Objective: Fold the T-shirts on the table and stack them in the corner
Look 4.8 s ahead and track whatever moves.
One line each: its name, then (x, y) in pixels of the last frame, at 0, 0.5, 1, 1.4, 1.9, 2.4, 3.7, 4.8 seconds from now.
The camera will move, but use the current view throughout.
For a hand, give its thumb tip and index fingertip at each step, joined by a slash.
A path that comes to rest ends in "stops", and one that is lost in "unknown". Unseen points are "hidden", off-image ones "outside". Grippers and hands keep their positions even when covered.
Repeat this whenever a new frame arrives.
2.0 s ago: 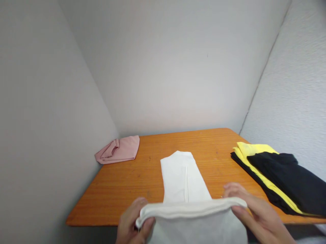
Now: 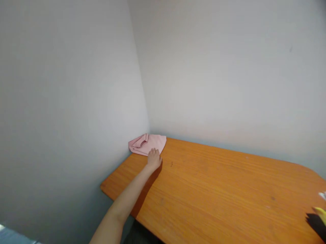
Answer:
pink T-shirt: (148, 144) (154, 164) (169, 222) (162, 220) outside outside (192, 204) (199, 189)
left hand: (164, 158)/(161, 153) (163, 178)/(161, 181) (145, 204)/(153, 199) (197, 232)/(194, 229) outside (73, 238)/(89, 225) (141, 172)/(137, 161) (162, 147)/(161, 142)

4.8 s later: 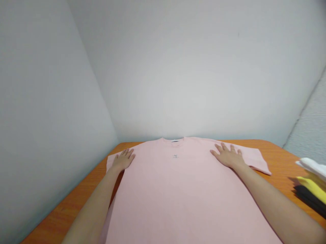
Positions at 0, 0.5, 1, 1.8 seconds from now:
pink T-shirt: (183, 190) (183, 190) (183, 190) (183, 182)
left hand: (133, 156)/(132, 150) (136, 155)/(136, 148) outside outside

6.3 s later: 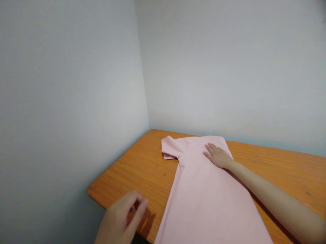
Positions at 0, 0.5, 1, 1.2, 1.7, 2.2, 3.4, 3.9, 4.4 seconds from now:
pink T-shirt: (206, 190) (201, 179) (201, 182) (200, 187) (198, 187) (198, 187) (198, 187) (201, 234) (204, 197)
right hand: (204, 153)/(206, 147) (186, 138)/(184, 138) (188, 138)/(189, 135) (180, 154)/(188, 145) (171, 201)/(173, 175) (211, 149)/(211, 143) outside unknown

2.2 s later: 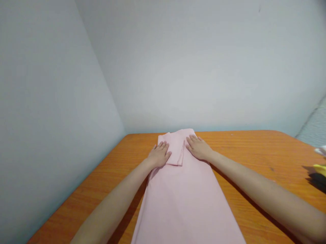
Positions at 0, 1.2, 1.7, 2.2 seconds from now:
pink T-shirt: (182, 186) (182, 186) (193, 238) (191, 195)
left hand: (171, 153)/(168, 144) outside unknown
right hand: (188, 144)/(188, 137) outside unknown

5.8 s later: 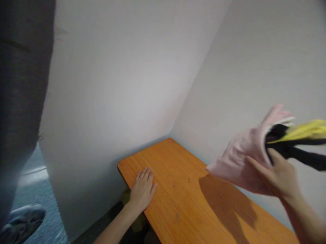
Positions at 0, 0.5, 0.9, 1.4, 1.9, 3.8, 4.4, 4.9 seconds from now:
white T-shirt: (265, 137) (177, 154) stops
pink T-shirt: (247, 156) (186, 162) stops
black T-shirt with white logo: (303, 156) (177, 140) (178, 140) (203, 171) (244, 242) outside outside (213, 242)
yellow T-shirt: (306, 130) (175, 142) stops
plain black T-shirt: (278, 134) (170, 150) stops
left hand: (154, 182)/(153, 174) (153, 183)/(153, 174) (153, 182)/(152, 173) (153, 180)/(152, 172) (201, 215)/(203, 206) unknown
right hand: (245, 158)/(251, 160) (182, 149)/(181, 150) (178, 145)/(180, 146) (237, 175)/(234, 180) unknown

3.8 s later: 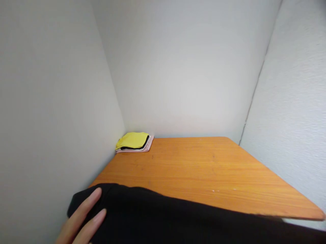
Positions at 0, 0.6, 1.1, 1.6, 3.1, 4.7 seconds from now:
black T-shirt with white logo: (178, 220) (189, 183) (190, 177) stops
left hand: (96, 226)/(104, 209) (161, 143)/(160, 141) (168, 145)/(166, 142) unknown

